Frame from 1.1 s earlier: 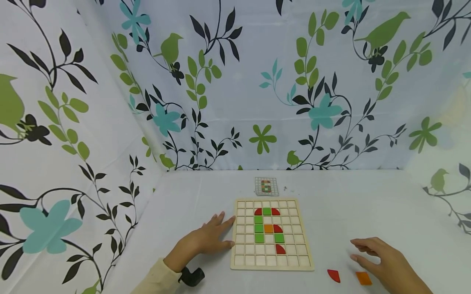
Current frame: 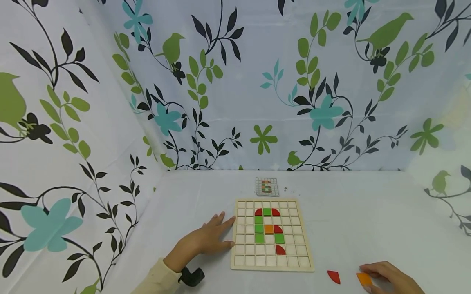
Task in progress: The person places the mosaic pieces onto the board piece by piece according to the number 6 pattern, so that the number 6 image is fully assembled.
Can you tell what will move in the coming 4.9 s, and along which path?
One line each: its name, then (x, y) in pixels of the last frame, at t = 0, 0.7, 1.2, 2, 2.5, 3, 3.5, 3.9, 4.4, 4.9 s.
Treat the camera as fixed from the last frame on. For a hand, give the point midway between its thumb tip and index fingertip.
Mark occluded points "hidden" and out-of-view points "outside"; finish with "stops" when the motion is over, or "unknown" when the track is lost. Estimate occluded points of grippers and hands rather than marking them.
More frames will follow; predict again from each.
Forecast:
orange square mosaic tile: (364, 279) (362, 277) (343, 257) (281, 250) (274, 251) (272, 249) stops
right hand: (356, 279) (355, 278) (338, 259) (278, 254) (269, 254) (266, 253) (264, 253) (266, 252) (301, 244) (323, 269)

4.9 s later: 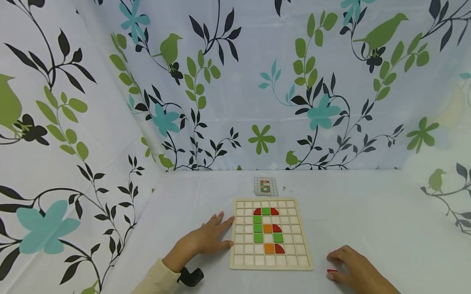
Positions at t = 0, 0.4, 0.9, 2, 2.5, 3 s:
red quarter-circle mosaic tile: (333, 274) (333, 274) (333, 273) (281, 243) (256, 247) (258, 248)
right hand: (321, 268) (325, 276) (326, 277) (274, 247) (251, 251) (252, 253)

